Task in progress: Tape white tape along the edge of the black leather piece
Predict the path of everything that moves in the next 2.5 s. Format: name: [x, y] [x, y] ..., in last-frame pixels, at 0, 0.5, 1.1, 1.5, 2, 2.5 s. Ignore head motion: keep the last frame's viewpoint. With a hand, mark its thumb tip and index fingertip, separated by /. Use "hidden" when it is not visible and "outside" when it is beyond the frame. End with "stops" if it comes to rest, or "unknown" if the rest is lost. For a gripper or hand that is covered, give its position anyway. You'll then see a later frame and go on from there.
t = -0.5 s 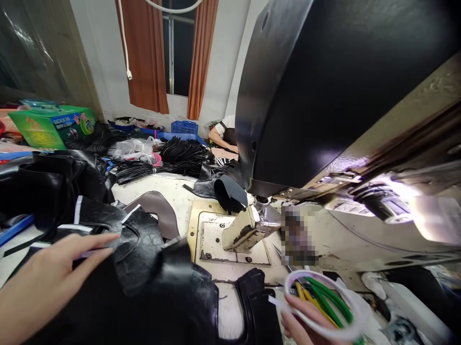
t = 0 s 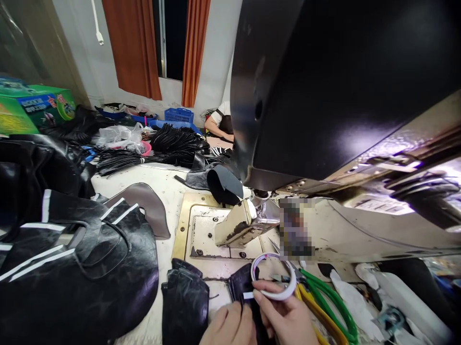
roll of white tape: [273, 277] [270, 275] [284, 264] [295, 276] [296, 282] [296, 277]
black leather piece: [243, 292] [246, 294] [249, 297] [250, 298] [249, 294] [261, 300]
right hand: [254, 288]/[251, 286] [250, 288]/[246, 286] [266, 272]/[262, 271] [274, 283]/[270, 279] stops

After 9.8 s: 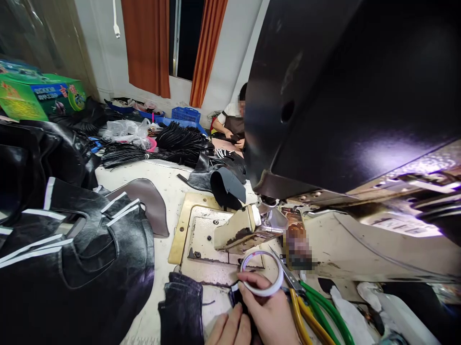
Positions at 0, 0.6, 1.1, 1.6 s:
roll of white tape: [261, 273] [258, 273] [273, 253] [280, 261]
black leather piece: hidden [243, 311] [251, 302] [258, 301]
right hand: [241, 282]/[235, 277] [240, 286]/[232, 273] [255, 261]/[252, 259] [258, 266]/[257, 263]

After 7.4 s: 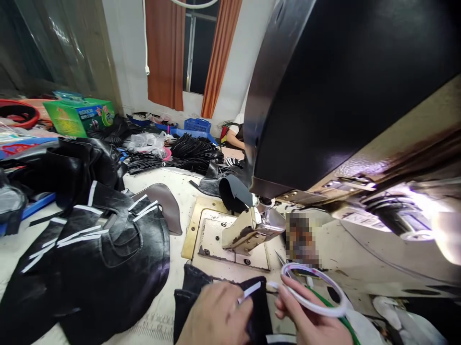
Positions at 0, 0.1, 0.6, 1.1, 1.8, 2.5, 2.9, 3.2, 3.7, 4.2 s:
roll of white tape: [313, 289] [283, 278] [271, 275] [269, 275] [274, 265] [293, 281] [297, 294] [302, 303] [305, 293] [304, 297]
black leather piece: [254, 309] [255, 309] [260, 315] [260, 319] [265, 310] [267, 312] [267, 313] [268, 317] [268, 312] [269, 310]
left hand: [246, 314]/[253, 299] [248, 320]/[251, 312] [252, 324]/[252, 308] [255, 324]/[254, 303] [264, 325]/[262, 303] [263, 323]/[261, 302] [262, 322]/[263, 303] [266, 327]/[267, 302] [265, 321]/[261, 302] [266, 313]/[263, 292]
right hand: [271, 283]/[269, 276] [260, 280]/[259, 274] [251, 284]/[249, 281] [252, 287]/[245, 282] [274, 285]/[269, 282] [273, 282]/[268, 278] [277, 290]/[265, 279] [268, 292]/[260, 277] [271, 279]/[272, 275] [272, 286]/[271, 278]

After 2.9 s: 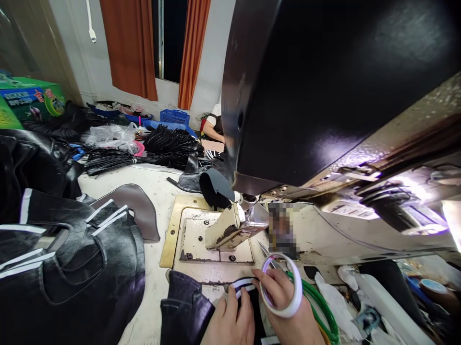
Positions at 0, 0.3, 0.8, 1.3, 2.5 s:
roll of white tape: [281, 285] [287, 294] [287, 280] [287, 284] [294, 276]
black leather piece: [254, 307] [255, 311] [255, 306] [255, 302] [260, 298]
left hand: [250, 318]/[250, 297] [254, 321]/[253, 296] [253, 316]/[247, 297] [253, 306]/[249, 286] [249, 279]/[258, 268]
right hand: [263, 284]/[250, 274] [254, 288]/[246, 273] [256, 272]/[256, 267] [257, 279]/[256, 270] [263, 277]/[261, 268]

